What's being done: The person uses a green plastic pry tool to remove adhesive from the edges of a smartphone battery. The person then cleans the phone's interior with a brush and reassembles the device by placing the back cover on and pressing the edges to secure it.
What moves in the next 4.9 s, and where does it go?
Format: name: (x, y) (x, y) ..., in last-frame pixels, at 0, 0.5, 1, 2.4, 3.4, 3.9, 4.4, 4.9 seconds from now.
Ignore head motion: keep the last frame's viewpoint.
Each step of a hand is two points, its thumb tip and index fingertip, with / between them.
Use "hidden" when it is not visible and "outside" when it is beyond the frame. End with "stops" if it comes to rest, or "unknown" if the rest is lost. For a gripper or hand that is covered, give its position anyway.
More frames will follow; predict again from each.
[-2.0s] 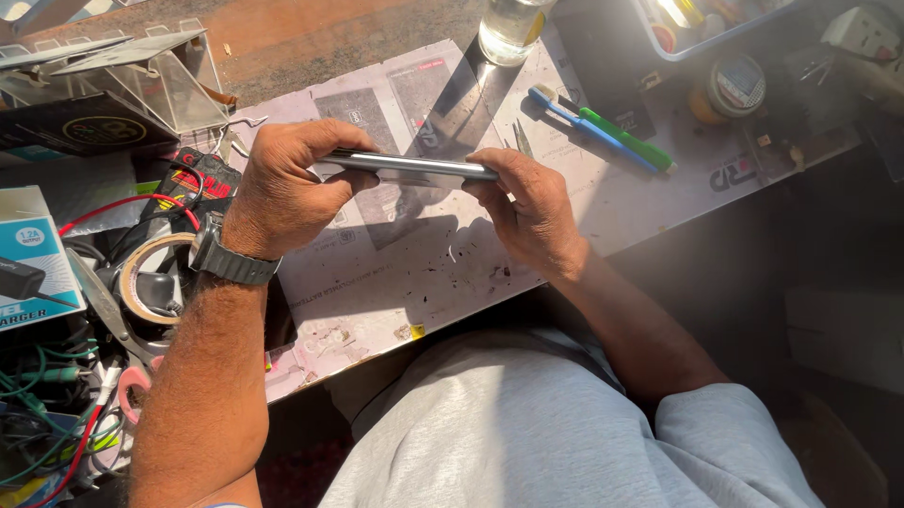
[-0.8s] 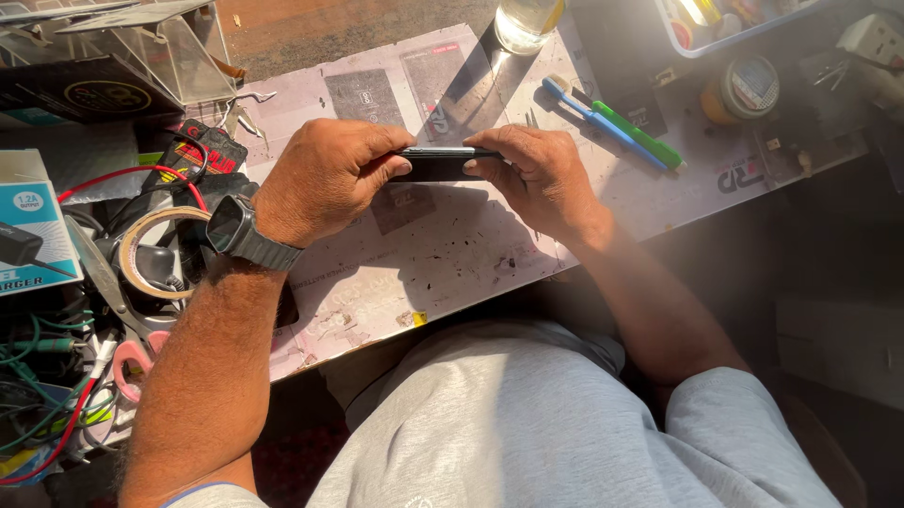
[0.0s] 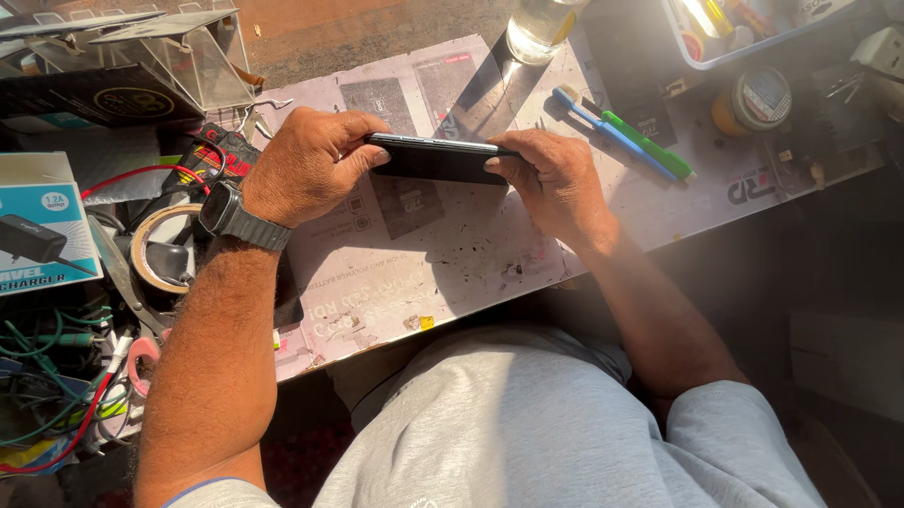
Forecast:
grey smartphone: (444, 158) (436, 162) (444, 158) (436, 135) (438, 139) (451, 142) (451, 148) (440, 130)
left hand: (387, 157)/(389, 139) (402, 158)/(403, 145) (411, 146)/(410, 131) (394, 140)/(386, 129) (439, 149)/(424, 138) (435, 147)/(429, 132) (444, 166)/(447, 136) (418, 153)/(417, 112)
right hand: (487, 167)/(491, 145) (483, 169)/(487, 146) (487, 165)/(490, 143) (484, 147)/(488, 124) (479, 160)/(483, 119) (490, 152)/(496, 120) (465, 167)/(474, 129) (490, 141)/(494, 112)

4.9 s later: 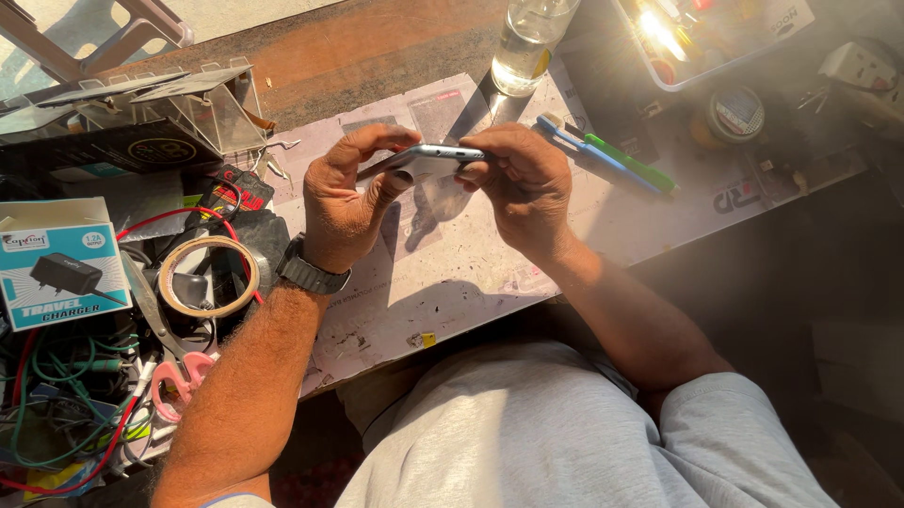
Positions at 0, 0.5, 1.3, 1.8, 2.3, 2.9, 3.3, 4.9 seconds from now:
grey smartphone: (424, 161) (424, 146) (398, 136) (420, 158) (424, 182) (427, 168) (428, 168) hidden
left hand: (406, 182)/(403, 147) (368, 145)/(370, 140) (349, 137)/(351, 136) (386, 175)/(372, 150) (394, 164)/(388, 158) (407, 181)/(403, 165) (408, 180)/(396, 165) (387, 229)/(378, 209)
right hand: (469, 168)/(471, 142) (492, 134)/(483, 110) (460, 189)/(458, 166) (479, 172)/(482, 151) (475, 183)/(479, 138) (467, 173)/(469, 160) (467, 174)/(465, 159) (450, 277)/(425, 242)

